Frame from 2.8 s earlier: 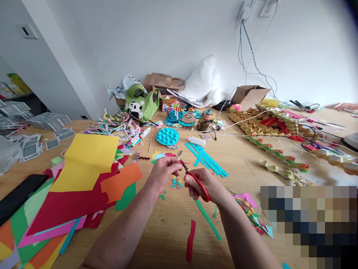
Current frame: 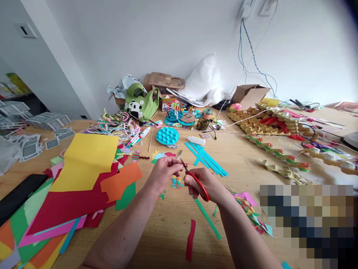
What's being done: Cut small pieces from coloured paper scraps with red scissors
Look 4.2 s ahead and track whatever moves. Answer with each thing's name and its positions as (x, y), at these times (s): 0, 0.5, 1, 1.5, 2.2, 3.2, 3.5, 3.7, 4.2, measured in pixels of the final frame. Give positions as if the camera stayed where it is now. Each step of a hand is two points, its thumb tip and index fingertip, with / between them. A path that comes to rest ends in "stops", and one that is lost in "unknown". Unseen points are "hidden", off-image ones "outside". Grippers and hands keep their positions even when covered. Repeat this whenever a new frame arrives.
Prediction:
red-handled scissors: (196, 182) (196, 182) (195, 181) (196, 181) (196, 182) (196, 182) (196, 182) (196, 181) (204, 176)
right hand: (180, 179)/(188, 187) (180, 179)/(188, 187) (180, 180)/(187, 187) (180, 179)/(188, 187) (180, 180)/(188, 188) (179, 179)/(189, 188) (179, 180)/(188, 188) (180, 180)/(190, 186) (187, 169)/(191, 167)

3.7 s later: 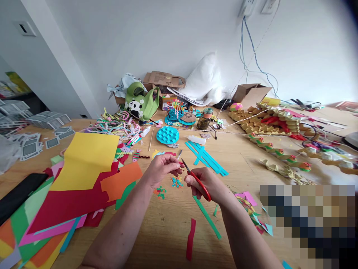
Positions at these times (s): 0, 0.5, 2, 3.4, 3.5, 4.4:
red-handled scissors: (197, 181) (205, 175) (210, 169) (202, 176) (197, 177) (196, 178)
short red paper strip: (181, 167) (187, 169) (188, 174) (179, 148) stops
left hand: (182, 165)/(181, 166) (188, 170)/(186, 170) (155, 189)/(157, 194) (181, 149)/(181, 147) (178, 148)/(172, 139) (183, 152)/(179, 154)
right hand: (180, 179)/(190, 186) (188, 168)/(191, 167) (194, 168)/(197, 165) (187, 167)/(191, 177) (182, 172)/(189, 183) (180, 171)/(188, 181)

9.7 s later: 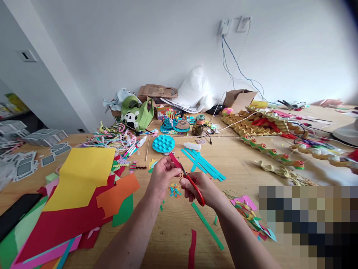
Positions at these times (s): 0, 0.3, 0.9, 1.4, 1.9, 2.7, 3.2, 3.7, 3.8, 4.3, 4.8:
short red paper strip: (175, 161) (177, 159) (177, 160) (178, 160) (181, 161) (186, 165) (187, 166) (188, 167) (188, 169) (187, 173) (188, 174)

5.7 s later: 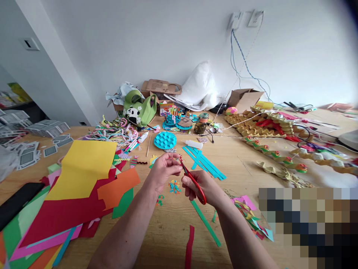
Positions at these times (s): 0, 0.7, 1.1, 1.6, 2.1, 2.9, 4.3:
short red paper strip: (185, 169) (184, 167) (182, 164) stops

